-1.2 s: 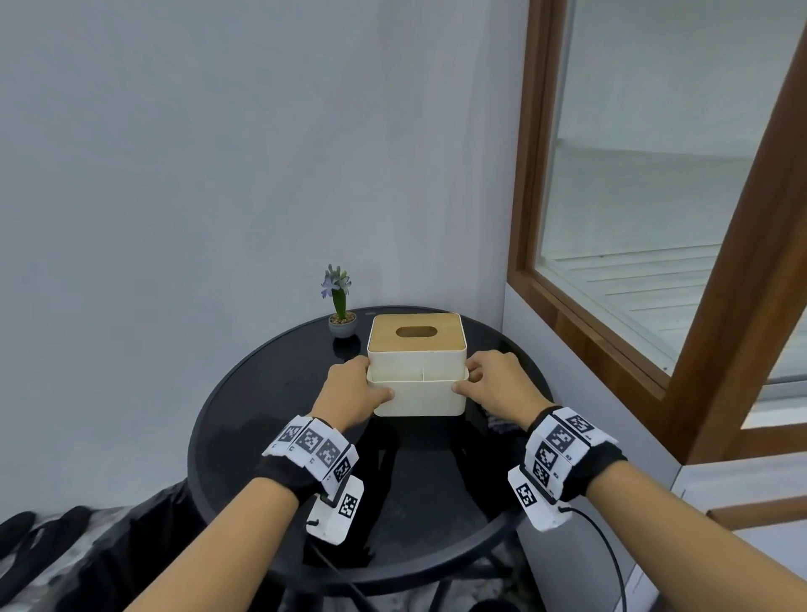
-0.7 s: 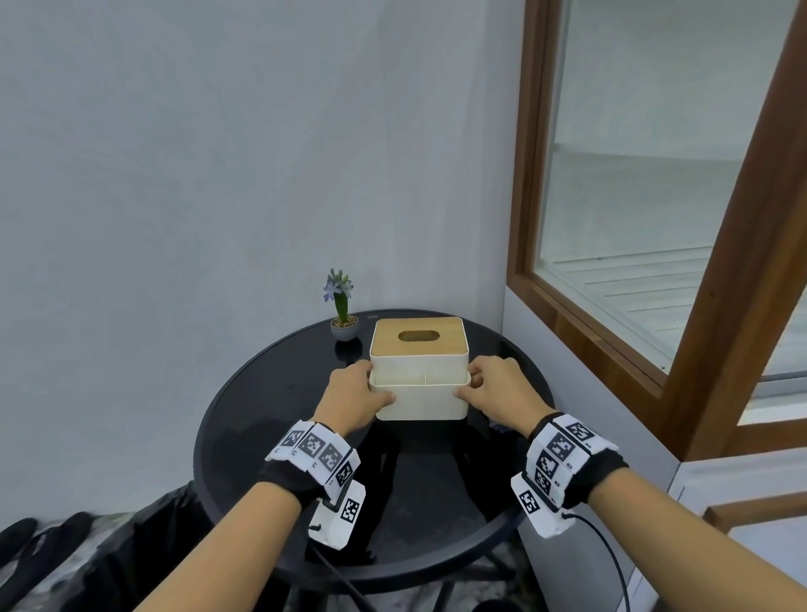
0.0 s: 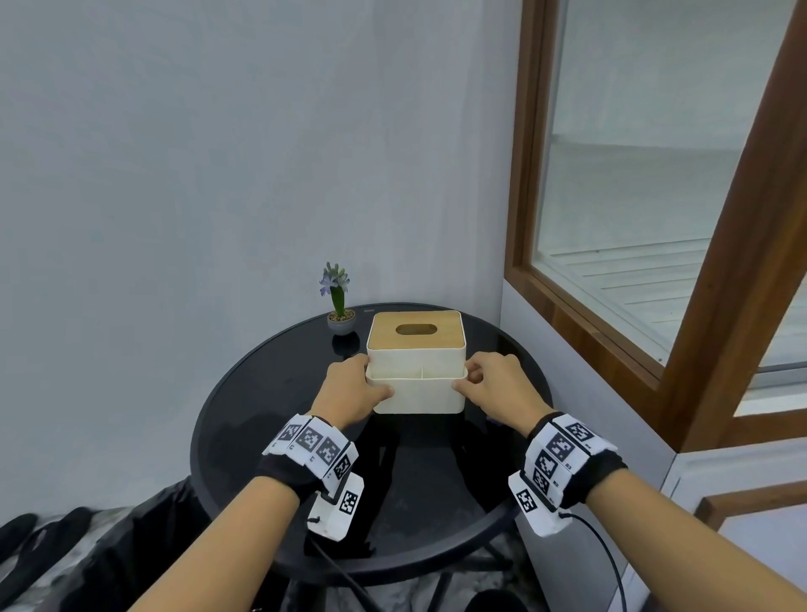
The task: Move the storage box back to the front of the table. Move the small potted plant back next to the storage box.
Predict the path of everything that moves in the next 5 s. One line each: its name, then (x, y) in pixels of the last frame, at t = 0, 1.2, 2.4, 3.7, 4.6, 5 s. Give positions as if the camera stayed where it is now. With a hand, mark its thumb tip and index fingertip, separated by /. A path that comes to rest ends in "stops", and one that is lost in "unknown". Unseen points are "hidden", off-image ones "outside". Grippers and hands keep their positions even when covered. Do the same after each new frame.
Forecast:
left hand: (390, 385)/(379, 363) (404, 394)/(375, 335) (399, 384)/(374, 332) (349, 330)/(326, 317) (351, 326)/(336, 317) (352, 332)/(335, 322)
right hand: (454, 381)/(463, 371) (445, 392)/(458, 333) (443, 376)/(452, 322) (354, 354)/(362, 312) (362, 372)/(379, 343) (361, 369)/(375, 337)

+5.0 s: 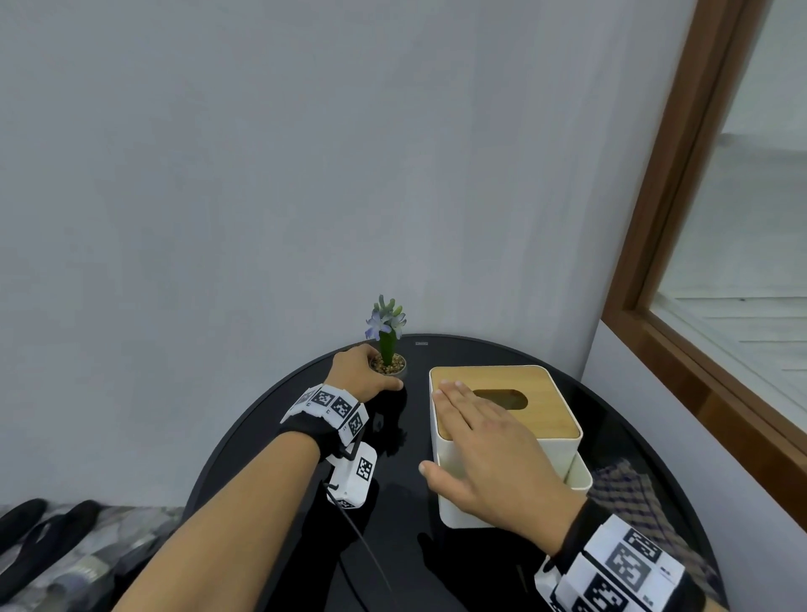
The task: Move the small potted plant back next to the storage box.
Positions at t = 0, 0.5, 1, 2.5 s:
small potted plant with blue flowers: (387, 350) (385, 364) (380, 405) (392, 424)
left hand: (404, 383)/(382, 362) (402, 399)/(383, 375) (399, 448)/(379, 413) (411, 473)/(381, 424)
right hand: (423, 471)/(443, 411) (422, 462)/(433, 388) stops

